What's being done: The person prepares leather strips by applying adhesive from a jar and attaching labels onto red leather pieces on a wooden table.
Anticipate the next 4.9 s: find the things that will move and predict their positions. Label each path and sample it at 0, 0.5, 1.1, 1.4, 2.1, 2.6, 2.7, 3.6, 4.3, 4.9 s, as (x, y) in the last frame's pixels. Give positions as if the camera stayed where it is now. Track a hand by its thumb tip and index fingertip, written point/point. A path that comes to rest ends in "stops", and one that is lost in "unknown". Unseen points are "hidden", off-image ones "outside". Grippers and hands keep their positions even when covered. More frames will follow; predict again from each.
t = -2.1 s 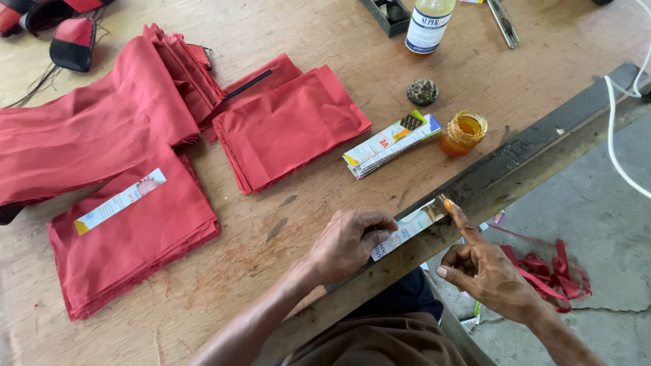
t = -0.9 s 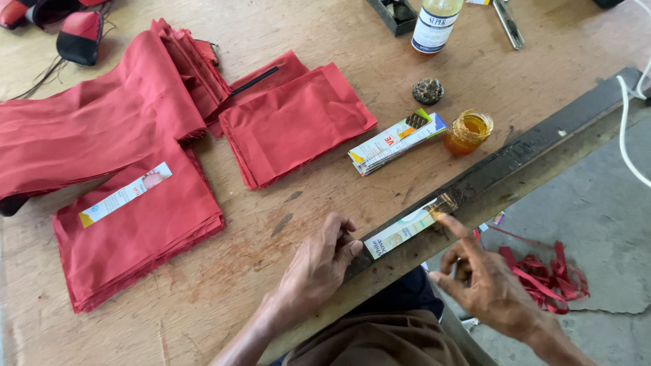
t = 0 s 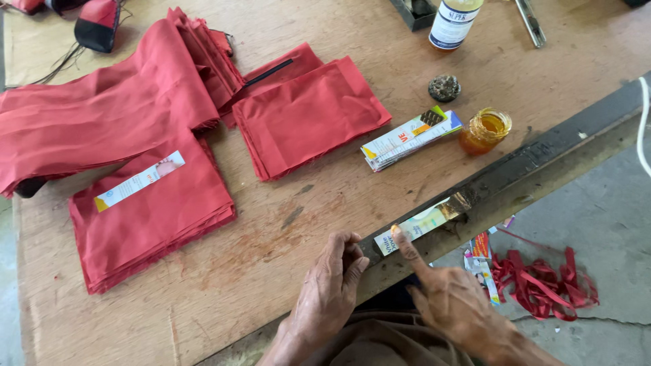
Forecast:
left hand: (365, 261)/(356, 242) (375, 274)/(362, 239) (406, 260)/(386, 220) (404, 249)/(385, 214) (415, 243)/(391, 203) (425, 238)/(401, 197) (421, 234)/(401, 200) (415, 243)/(398, 201) (421, 241)/(400, 199) (424, 234)/(399, 198)
right hand: (412, 291)/(402, 223) (424, 287)/(388, 241) (428, 275)/(421, 208) (435, 279)/(417, 215) (432, 271)/(427, 203) (434, 268)/(433, 202) (435, 268)/(434, 202) (436, 265)/(433, 198) (435, 273)/(426, 211) (435, 269)/(434, 203)

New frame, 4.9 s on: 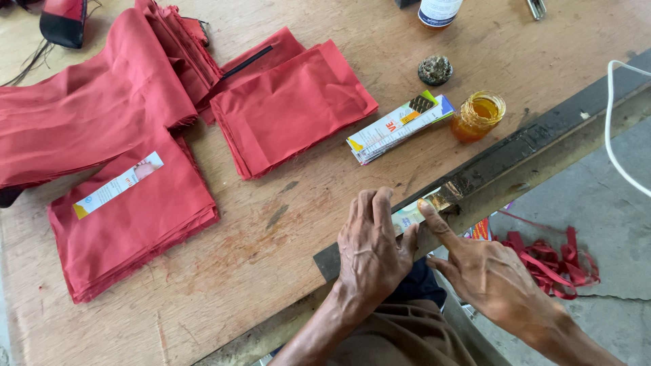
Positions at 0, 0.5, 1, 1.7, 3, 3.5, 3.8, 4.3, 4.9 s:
left hand: (415, 230)/(388, 194) (421, 235)/(404, 193) (361, 230)/(354, 207) (375, 260)/(350, 210) (351, 242)/(341, 207) (359, 242)/(357, 221) (355, 237)/(346, 208) (344, 242)/(345, 223) (356, 233)/(344, 213)
right hand: (429, 266)/(427, 197) (433, 262)/(440, 194) (403, 269)/(391, 227) (398, 273)/(389, 236) (403, 272)/(394, 234) (408, 274)/(399, 235) (409, 272)/(401, 236) (410, 273)/(403, 236) (413, 273)/(408, 237)

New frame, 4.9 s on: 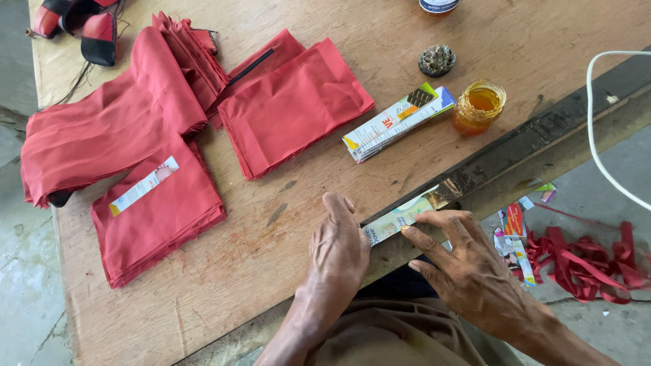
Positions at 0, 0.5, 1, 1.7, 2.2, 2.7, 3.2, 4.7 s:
pale printed cardboard strip: (410, 212) (409, 212) (457, 195) (442, 186) (433, 182) (428, 180) (402, 188) (384, 194)
red rectangular fabric piece: (295, 107) (295, 107) (295, 107) (297, 108) (290, 107) (297, 176) (305, 232) (320, 246)
left hand: (358, 227)/(345, 208) (380, 226)/(356, 203) (366, 210)/(350, 193) (288, 151)/(295, 131) (284, 147)/(289, 141) (289, 222)/(301, 214) (332, 319)/(313, 283) (238, 258)/(211, 235)
right hand: (414, 267)/(407, 231) (384, 254)/(407, 216) (461, 212)/(469, 196) (454, 187)/(479, 174) (447, 186)/(472, 168) (447, 180)/(467, 172) (415, 186)/(432, 173) (389, 193)/(400, 178)

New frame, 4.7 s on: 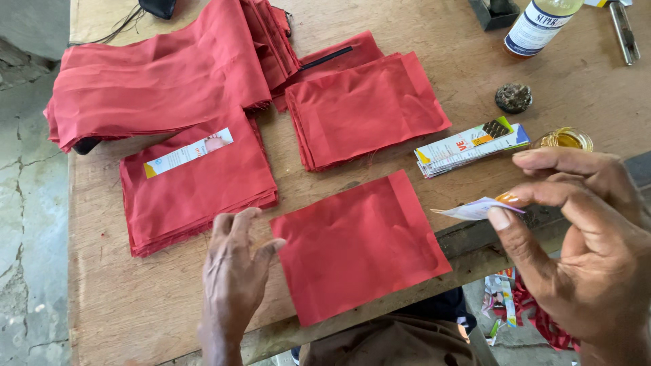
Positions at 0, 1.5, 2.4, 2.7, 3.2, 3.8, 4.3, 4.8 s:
pale printed cardboard strip: (478, 209) (343, 220) stops
left hand: (279, 243)/(254, 213) (309, 237)/(300, 242) (309, 233)/(281, 222) (282, 234)/(252, 222) (290, 251)/(245, 223) (294, 240)/(245, 220) (302, 246)/(282, 208) (322, 260)/(300, 214)
right hand: (492, 210)/(510, 198) (386, 209)/(394, 203) (388, 208)/(397, 179) (445, 167)/(465, 132) (419, 207)/(448, 139) (381, 211)/(410, 153) (350, 246)/(352, 192) (402, 224)/(419, 170)

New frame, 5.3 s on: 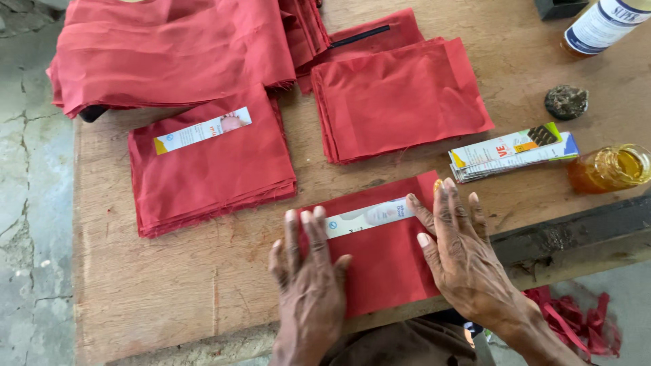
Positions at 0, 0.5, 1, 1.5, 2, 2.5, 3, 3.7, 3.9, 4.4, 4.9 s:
pale printed cardboard strip: (366, 218) (365, 220) (365, 219) (361, 218) (365, 217) (366, 244) (352, 235) (443, 233) (444, 211) (254, 163) (203, 130)
red rectangular fabric piece: (378, 248) (378, 248) (378, 248) (378, 248) (375, 250) (395, 265) (348, 269) (448, 244) (458, 227) (265, 195) (212, 156)
left hand: (342, 258)/(305, 215) (340, 267)/(309, 227) (403, 259)/(392, 208) (336, 268)/(297, 229) (307, 228)/(287, 209) (345, 262)/(323, 233) (285, 250)/(228, 206) (391, 253)/(359, 181) (333, 253)/(307, 192) (175, 203)/(127, 179) (141, 152)/(105, 144)
right hand: (421, 239)/(436, 185) (350, 260)/(358, 207) (430, 238)/(449, 183) (385, 244)/(386, 194) (419, 234)/(436, 176) (373, 249)/(318, 185) (382, 233)/(369, 135) (473, 237)/(502, 152) (506, 198)/(536, 111) (327, 156)/(333, 82) (280, 114)/(286, 56)

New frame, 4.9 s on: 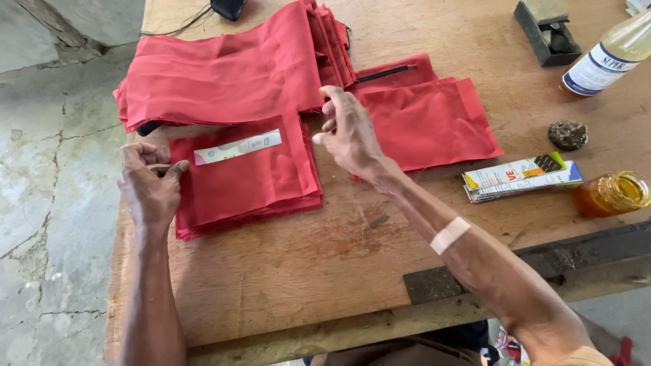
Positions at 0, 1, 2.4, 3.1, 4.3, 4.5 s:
cardboard strip with orange VE lettering: (514, 172) (514, 172) (537, 154) (522, 254) (514, 262) (509, 262)
left hand: (186, 162)/(157, 152) (392, 166)/(390, 157) (503, 180)/(536, 167) (504, 260)/(514, 253) (482, 265)/(489, 251) (452, 254)/(449, 236)
right hand: (314, 134)/(323, 87) (628, 175)/outside (623, 228)/(637, 178) (638, 273)/outside (506, 327)/(524, 253) (486, 335)/(493, 263)

